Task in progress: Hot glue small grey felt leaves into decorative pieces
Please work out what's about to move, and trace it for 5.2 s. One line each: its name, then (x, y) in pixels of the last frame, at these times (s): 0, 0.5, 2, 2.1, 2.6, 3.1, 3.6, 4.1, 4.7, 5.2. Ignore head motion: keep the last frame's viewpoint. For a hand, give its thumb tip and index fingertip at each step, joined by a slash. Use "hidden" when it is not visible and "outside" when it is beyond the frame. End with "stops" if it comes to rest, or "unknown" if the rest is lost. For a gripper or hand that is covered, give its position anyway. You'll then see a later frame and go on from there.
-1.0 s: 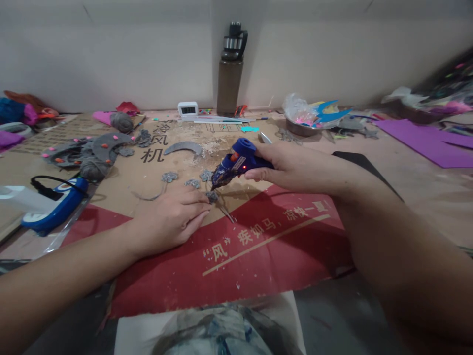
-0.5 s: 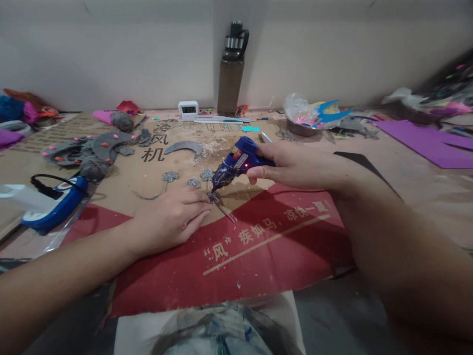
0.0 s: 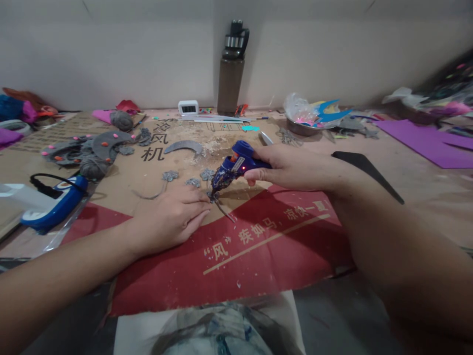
blue hot glue gun: (239, 162) (242, 165) (240, 138) (239, 138) (232, 142) (233, 146) (236, 150) stops
left hand: (204, 214)/(213, 212) (204, 214)/(212, 213) (203, 196)/(211, 194) (207, 194)/(213, 192) (229, 188)/(226, 194) (229, 183)/(227, 189) (218, 173)/(217, 177) (215, 169)/(214, 173) (211, 179)/(208, 184) (207, 193)/(206, 198)
right hand: (245, 173)/(247, 172) (251, 181)/(243, 171) (237, 141)/(242, 146) (238, 142)/(241, 146) (232, 145)/(234, 149) (237, 147)/(242, 147) (229, 170)/(223, 174) (207, 199)/(223, 191) (210, 198)/(220, 192) (210, 198)/(219, 190)

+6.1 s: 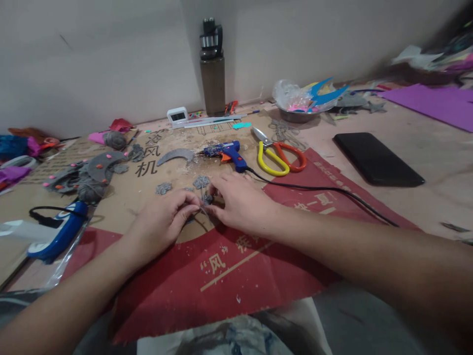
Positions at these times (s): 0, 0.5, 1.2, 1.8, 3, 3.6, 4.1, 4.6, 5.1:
left hand: (196, 205)/(198, 210) (198, 207)/(198, 213) (198, 212)/(200, 215) (198, 215)/(200, 216) (196, 216)/(201, 219) (195, 218)/(202, 219) (194, 222)/(201, 224) stops
right hand: (206, 207)/(213, 197) (207, 205)/(213, 198) (215, 201)/(205, 189) (222, 194)/(205, 190) (216, 197)/(211, 199) (223, 198)/(215, 202) (227, 196)/(214, 200) (228, 189)/(207, 189) (228, 191)/(207, 194)

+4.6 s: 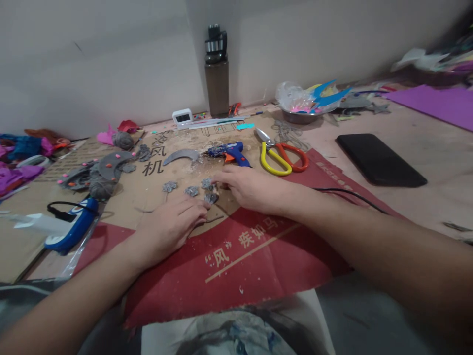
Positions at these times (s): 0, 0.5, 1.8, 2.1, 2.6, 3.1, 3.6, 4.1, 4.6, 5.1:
blue hot glue gun: (232, 151) (232, 151) (231, 145) (243, 160) (248, 177) (247, 182) stops
right hand: (232, 187)/(211, 187) (232, 189)/(211, 192) (238, 161)/(232, 161) (253, 178)/(252, 161) (254, 193)/(249, 181) (253, 198)/(249, 184) (253, 196)/(250, 186) (254, 196)/(250, 181) (256, 198)/(251, 182) (256, 198)/(252, 185)

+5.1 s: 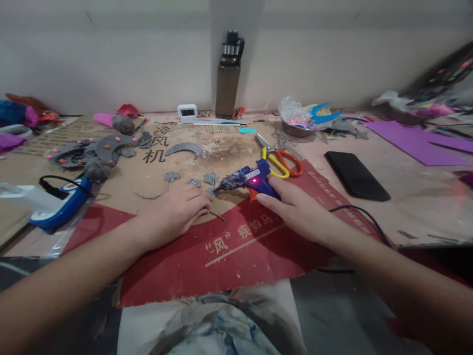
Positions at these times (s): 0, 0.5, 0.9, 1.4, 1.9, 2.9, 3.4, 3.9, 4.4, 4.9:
blue hot glue gun: (252, 178) (258, 160) (236, 130) (232, 145) (235, 144) (233, 143) (235, 142) (236, 141) (235, 142) (232, 145)
grey felt leaf with stem: hidden hidden (192, 208) (192, 208) (192, 208) (192, 208) (192, 208) (194, 209) (190, 195) (190, 195)
left hand: (206, 210)/(208, 211) (209, 218)/(208, 213) (197, 193)/(197, 190) (172, 168)/(170, 169) (193, 184)/(203, 179) (190, 185)/(192, 178) (186, 179)/(181, 184) (194, 214)/(198, 206) (188, 197)/(179, 192) (180, 196)/(176, 200)
right hand: (259, 193)/(253, 183) (264, 176)/(259, 172) (236, 143)/(243, 148) (231, 159)/(236, 158) stops

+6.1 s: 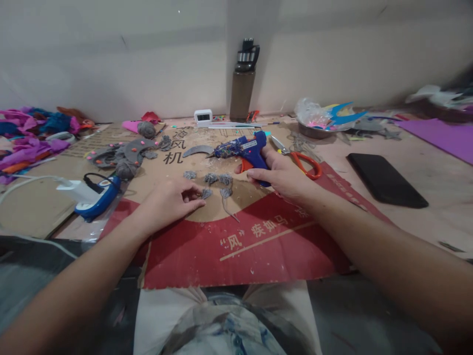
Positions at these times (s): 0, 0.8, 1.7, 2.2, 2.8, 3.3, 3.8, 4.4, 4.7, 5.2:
blue hot glue gun: (247, 149) (239, 174) (238, 176) (237, 177) (238, 176) (236, 179) (238, 176) (239, 175) (236, 177) (235, 180)
right hand: (246, 172)/(244, 155) (245, 191)/(237, 164) (244, 191)/(234, 170) (243, 192)/(231, 173) (244, 191)/(232, 169) (244, 194)/(231, 176) (245, 193)/(235, 172) (246, 190)/(237, 171) (245, 192)/(232, 173) (244, 194)/(232, 177)

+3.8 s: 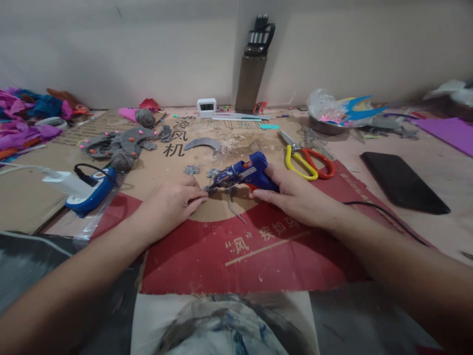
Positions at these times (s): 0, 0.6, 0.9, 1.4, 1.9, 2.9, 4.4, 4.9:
blue hot glue gun: (246, 173) (247, 171) (244, 174) (243, 177) (244, 179) (244, 176) (245, 182) (244, 181)
right hand: (254, 191)/(242, 168) (254, 188)/(245, 167) (254, 191)/(240, 169) (253, 193)/(239, 174) (253, 194)/(242, 175) (252, 192)/(240, 170) (257, 197)/(247, 182) (253, 195)/(242, 177)

